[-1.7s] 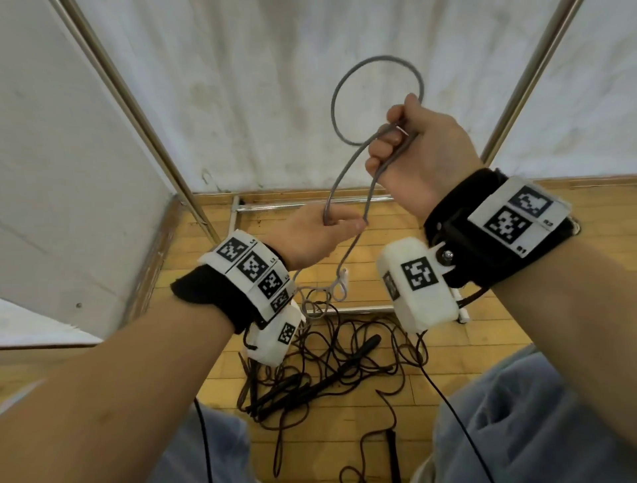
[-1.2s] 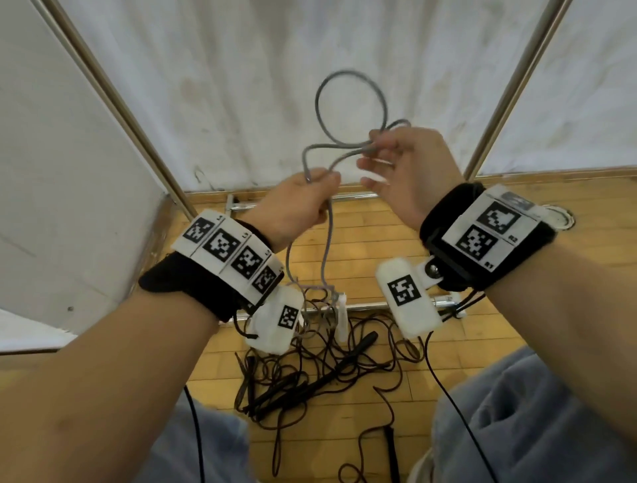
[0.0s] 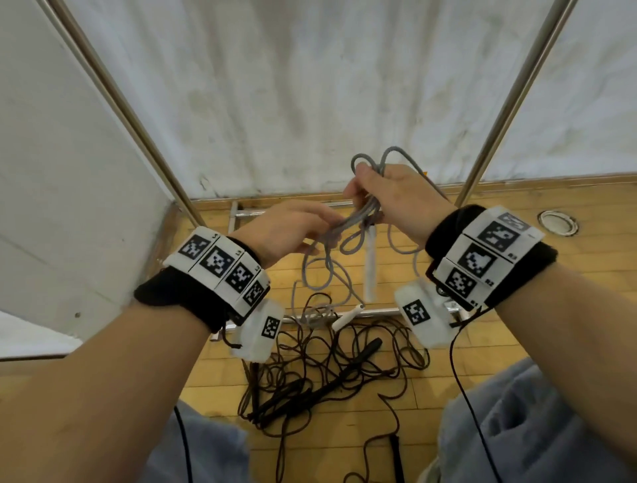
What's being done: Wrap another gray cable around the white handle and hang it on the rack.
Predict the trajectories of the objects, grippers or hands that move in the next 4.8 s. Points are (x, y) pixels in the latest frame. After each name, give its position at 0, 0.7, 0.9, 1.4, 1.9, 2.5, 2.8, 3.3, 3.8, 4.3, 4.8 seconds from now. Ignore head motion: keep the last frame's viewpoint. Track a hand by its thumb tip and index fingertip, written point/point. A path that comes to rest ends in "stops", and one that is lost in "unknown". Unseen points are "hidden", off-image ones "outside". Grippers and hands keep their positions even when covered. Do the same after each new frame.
gray jump rope with white handles: (356, 219) (349, 218) (349, 227) (311, 236) (322, 232) (342, 227) (349, 229) (329, 239) (323, 241) (342, 236) (344, 242)
left hand: (330, 227)/(349, 227) (331, 205)/(339, 215) (285, 163)/(293, 170) (291, 132)/(292, 138) (301, 180)/(312, 183) (336, 237)/(351, 231) (339, 240)/(353, 242) (264, 151)/(280, 178) (274, 165)/(278, 180) (234, 168)/(245, 178) (346, 204)/(341, 210)
right hand: (354, 163)/(345, 198) (348, 166)/(354, 202) (351, 180)/(358, 208) (302, 248)/(301, 240) (327, 203)/(341, 227) (346, 172)/(343, 190) (346, 175)/(341, 194) (348, 195)/(346, 204) (333, 227)/(349, 244) (348, 234)/(355, 250) (342, 211)/(345, 226)

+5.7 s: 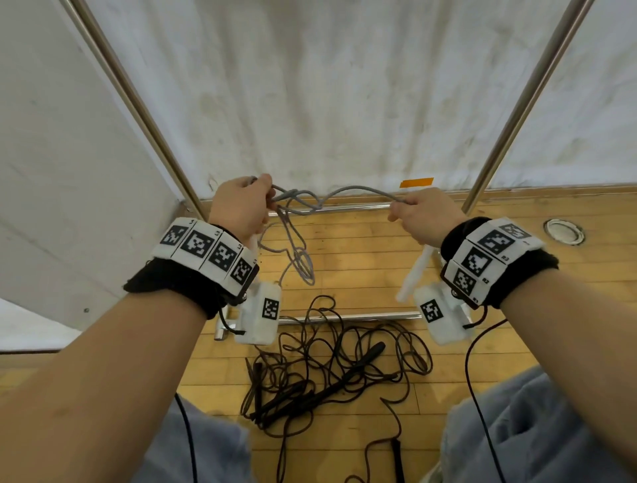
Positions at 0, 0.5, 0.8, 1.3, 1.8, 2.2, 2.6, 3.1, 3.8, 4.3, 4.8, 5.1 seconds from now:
gray jump rope with white handles: (304, 211) (331, 239) (330, 249) (344, 231) (342, 232) (345, 241) (361, 245) (337, 222) (343, 238) (343, 244) (339, 250) (339, 244)
left hand: (266, 176)/(272, 194) (309, 189)/(313, 210) (330, 201)/(313, 209) (323, 184)/(326, 198) (310, 183)/(316, 190) (339, 207)/(344, 213) (337, 208)/(348, 216) (294, 162)/(302, 195) (346, 205)/(353, 209) (328, 202)/(323, 226) (341, 209)/(333, 235) (341, 213)/(336, 224)
right hand: (391, 201)/(385, 217) (338, 228)/(340, 223) (337, 227)/(343, 241) (359, 194)/(358, 213) (364, 189)/(361, 207) (363, 192)/(371, 213) (383, 178)/(404, 193) (383, 194)/(402, 216) (371, 193)/(365, 213) (384, 200)/(372, 196) (354, 224)/(349, 220) (354, 223)/(343, 212)

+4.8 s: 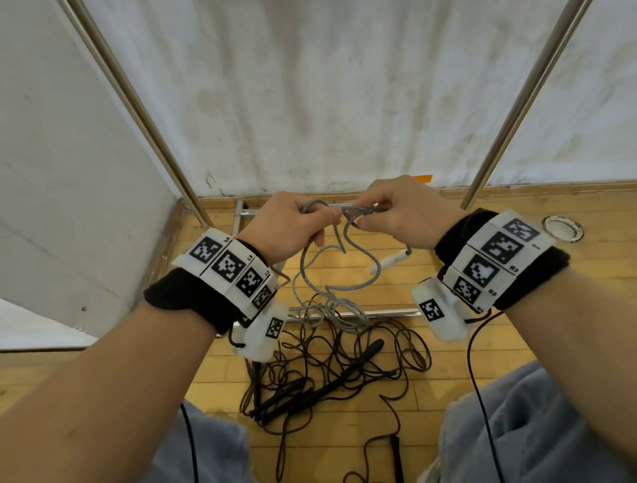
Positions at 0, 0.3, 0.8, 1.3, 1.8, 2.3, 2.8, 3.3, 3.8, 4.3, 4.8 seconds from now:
gray jump rope with white handles: (338, 247) (337, 241) (321, 248) (322, 256) (335, 254) (320, 254) (332, 244) (336, 270) (330, 237) (312, 241) (322, 232)
left hand: (340, 206)/(331, 232) (340, 210)/(335, 221) (329, 231)/(305, 248) (330, 256)/(302, 260) (340, 238)/(337, 244) (324, 251)/(314, 250) (338, 242)/(334, 239) (363, 247)/(357, 246) (330, 193)/(325, 211) (299, 197)/(301, 205) (313, 196)/(320, 202)
right hand: (353, 221)/(348, 217) (353, 220)/(342, 209) (358, 217)/(347, 220) (367, 226)/(359, 238) (351, 244)/(324, 207) (348, 235)/(343, 244) (354, 180)/(341, 216) (328, 194)/(327, 235) (327, 220)/(321, 226) (361, 186)/(377, 204) (324, 229)/(323, 231)

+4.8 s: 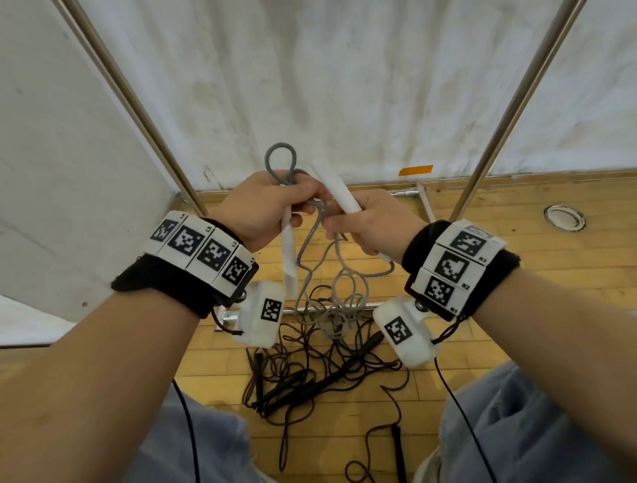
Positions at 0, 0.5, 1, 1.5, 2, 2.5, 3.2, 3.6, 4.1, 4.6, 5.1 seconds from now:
gray jump rope with white handles: (320, 224) (338, 219) (342, 229) (338, 242) (324, 232) (329, 192) (320, 152) (289, 153) (218, 133) (232, 153) (310, 211)
left hand: (311, 187)/(318, 194) (335, 212)/(336, 211) (253, 174)/(261, 159) (327, 253)/(329, 244) (314, 235)/(312, 226) (317, 222)/(315, 215) (310, 172)/(308, 182) (292, 156)/(298, 165) (236, 137)/(231, 143) (227, 168)/(216, 173) (296, 235)/(280, 243)
right hand: (323, 221)/(322, 223) (335, 203)/(337, 207) (372, 194)/(375, 198) (330, 241)/(350, 221) (322, 199)/(344, 239) (362, 146)/(368, 182) (344, 173)/(338, 199) (325, 200)/(322, 224) (307, 234)/(317, 259) (323, 212)/(355, 232) (345, 165)/(349, 186)

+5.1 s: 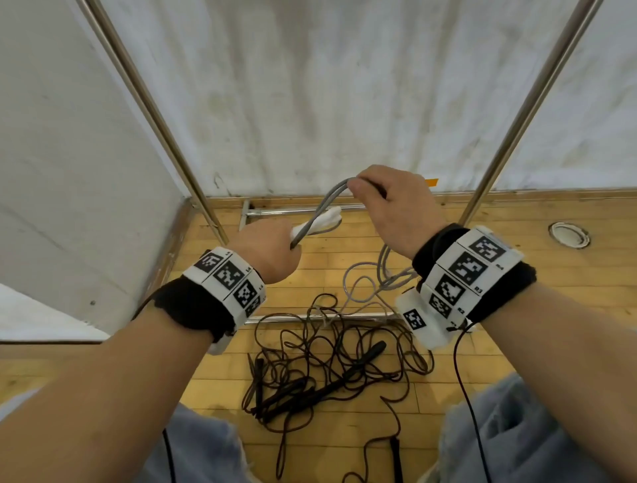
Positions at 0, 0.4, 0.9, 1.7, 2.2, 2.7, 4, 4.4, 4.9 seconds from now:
gray jump rope with white handles: (317, 219) (335, 218) (291, 157) (303, 208) (341, 215) (312, 152) (330, 230) (340, 228) (322, 181)
left hand: (302, 242)/(286, 248) (305, 240)/(322, 234) (291, 166)/(283, 163) (285, 222)/(273, 211) (323, 236)/(315, 228) (310, 177)/(295, 166) (311, 243)/(303, 238) (329, 244)/(321, 239) (320, 194)/(309, 186)
right hand: (352, 176)/(356, 196) (370, 167)/(384, 192) (310, 233)/(323, 253) (312, 208)/(331, 235) (362, 166)/(369, 196) (327, 197)/(326, 235) (343, 191)/(353, 210) (353, 186)/(389, 208) (321, 196)/(343, 248)

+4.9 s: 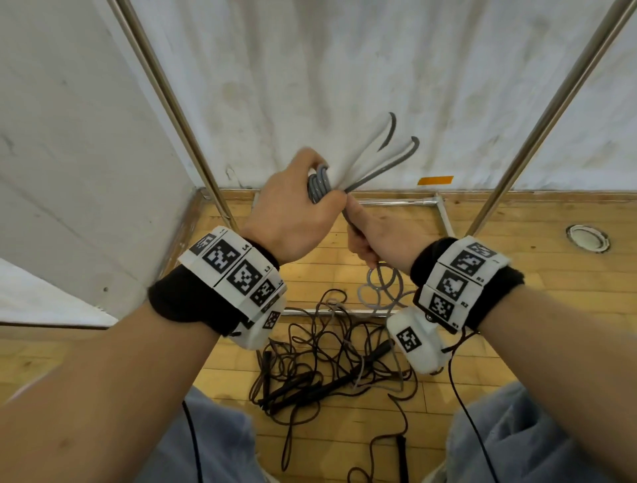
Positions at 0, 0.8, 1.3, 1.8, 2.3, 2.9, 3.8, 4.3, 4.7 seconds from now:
gray jump rope with white handles: (343, 174) (297, 174) (349, 244) (346, 180) (293, 132) (315, 216) (367, 221) (330, 144) (325, 130)
left hand: (342, 187)/(330, 179) (284, 186)/(280, 168) (342, 250)/(328, 244) (343, 192)/(338, 189) (289, 140)/(287, 130) (299, 225)/(292, 215) (367, 232)/(358, 229) (322, 155)/(320, 171) (316, 141)/(322, 140)
right hand: (341, 190)/(362, 243) (329, 227)/(348, 243) (362, 183)/(377, 199) (351, 192)/(376, 233) (328, 231)/(341, 258) (337, 207)/(343, 227) (379, 181)/(385, 203) (350, 182)/(351, 223) (341, 198)/(335, 225)

